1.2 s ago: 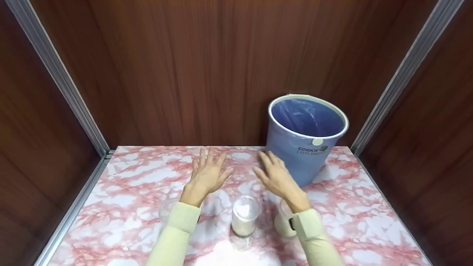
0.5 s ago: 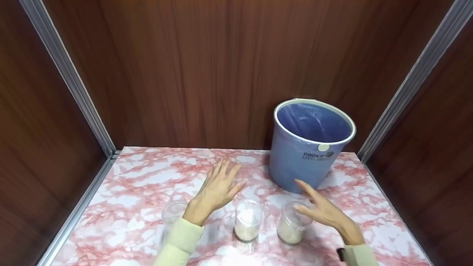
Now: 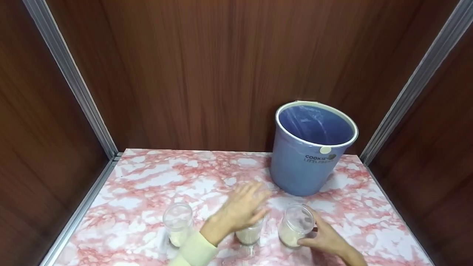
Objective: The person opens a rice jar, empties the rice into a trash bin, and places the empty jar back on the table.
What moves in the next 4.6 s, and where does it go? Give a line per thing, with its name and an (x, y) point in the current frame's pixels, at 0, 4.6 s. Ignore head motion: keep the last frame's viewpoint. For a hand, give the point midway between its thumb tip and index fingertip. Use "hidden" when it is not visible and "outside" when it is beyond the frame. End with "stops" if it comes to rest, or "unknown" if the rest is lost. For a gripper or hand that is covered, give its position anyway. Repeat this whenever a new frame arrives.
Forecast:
clear rice jar: (295, 228) (277, 251)
clear round jar lid: (299, 217) (275, 238)
left hand: (275, 198) (298, 247)
right hand: (305, 219) (275, 240)

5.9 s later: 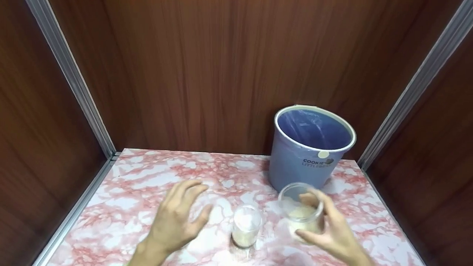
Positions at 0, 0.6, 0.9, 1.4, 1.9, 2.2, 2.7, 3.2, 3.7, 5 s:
clear rice jar: (302, 211) (348, 185) (357, 174) (367, 152) (359, 140) (355, 138) (352, 136) (350, 135) stops
clear round jar lid: (191, 206) (139, 199) (132, 204) (138, 214) hidden hidden hidden hidden hidden hidden
left hand: (214, 195) (156, 187) (151, 191) (153, 201) (159, 209) (162, 213) stops
right hand: (305, 208) (350, 179) (359, 166) (367, 146) (362, 140) (359, 137) (357, 136) (353, 134) stops

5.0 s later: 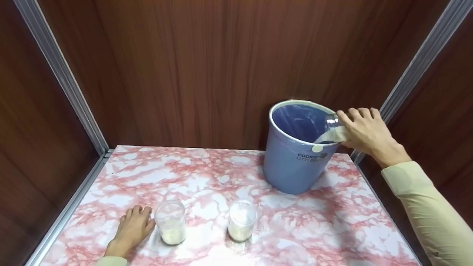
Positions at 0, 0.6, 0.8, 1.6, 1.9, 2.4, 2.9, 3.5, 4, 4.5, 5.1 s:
clear rice jar: (341, 128) (341, 125) (341, 125) (340, 124) (339, 124) (339, 124) (336, 123) (334, 123) (331, 122) (330, 122) (334, 118)
right hand: (344, 128) (346, 125) (346, 124) (344, 123) (343, 122) (341, 121) (336, 117) (330, 126) (322, 125) (321, 124) (338, 116)

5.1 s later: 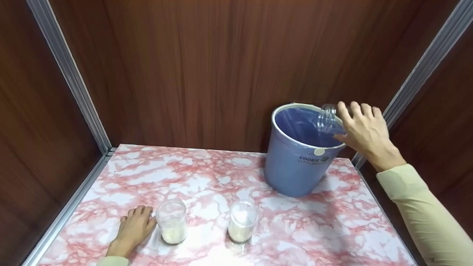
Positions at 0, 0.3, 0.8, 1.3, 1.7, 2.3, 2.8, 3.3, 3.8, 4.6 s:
clear rice jar: (336, 120) (349, 119) (374, 138) (367, 174) (354, 199) (349, 214) stops
clear rice jar: (242, 222) (242, 222) (242, 222) (242, 222) (242, 222) (242, 222) (242, 222) (243, 224) (243, 224) (263, 235)
clear round jar lid: (244, 213) (244, 213) (244, 213) (244, 213) (244, 213) (244, 213) (244, 213) (244, 212) (244, 211) (260, 221)
left hand: (159, 211) (159, 208) (156, 189) (177, 180) (204, 189) (239, 204) (258, 210) (263, 214) (262, 214) (275, 220)
right hand: (341, 119) (352, 119) (377, 139) (372, 172) (361, 195) (355, 210) (358, 214) (360, 206) (333, 202) (275, 214)

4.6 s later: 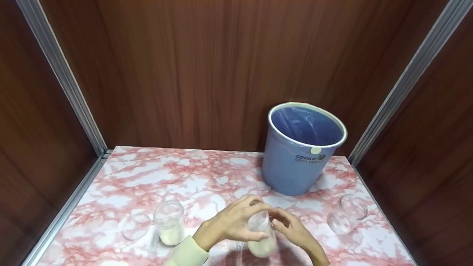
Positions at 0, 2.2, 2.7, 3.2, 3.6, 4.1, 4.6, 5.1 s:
clear rice jar: (261, 234) hidden (250, 221) (260, 249) (253, 245) (288, 216) (325, 185) (354, 155)
clear round jar lid: (258, 220) (264, 244) (245, 209) (260, 235) (252, 226) (213, 213) (147, 219) (121, 228)
left hand: (273, 219) (283, 249) (261, 200) (278, 242) (268, 225) (230, 213) (171, 211) (144, 217)

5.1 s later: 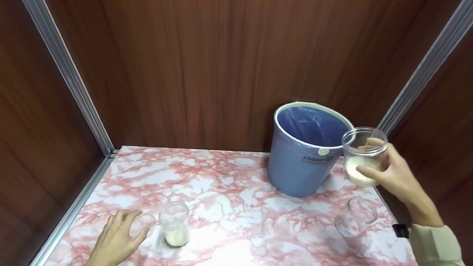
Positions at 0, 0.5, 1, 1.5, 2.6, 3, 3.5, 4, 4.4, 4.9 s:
clear rice jar: (364, 157) (378, 146) (365, 134) (355, 133) (348, 133) stops
clear round jar lid: (127, 229) (111, 236) hidden hidden hidden hidden hidden hidden hidden hidden
left hand: (150, 218) (132, 224) (128, 227) stops
right hand: (366, 153) (379, 142) (367, 133) (361, 132) (355, 132) (352, 131) stops

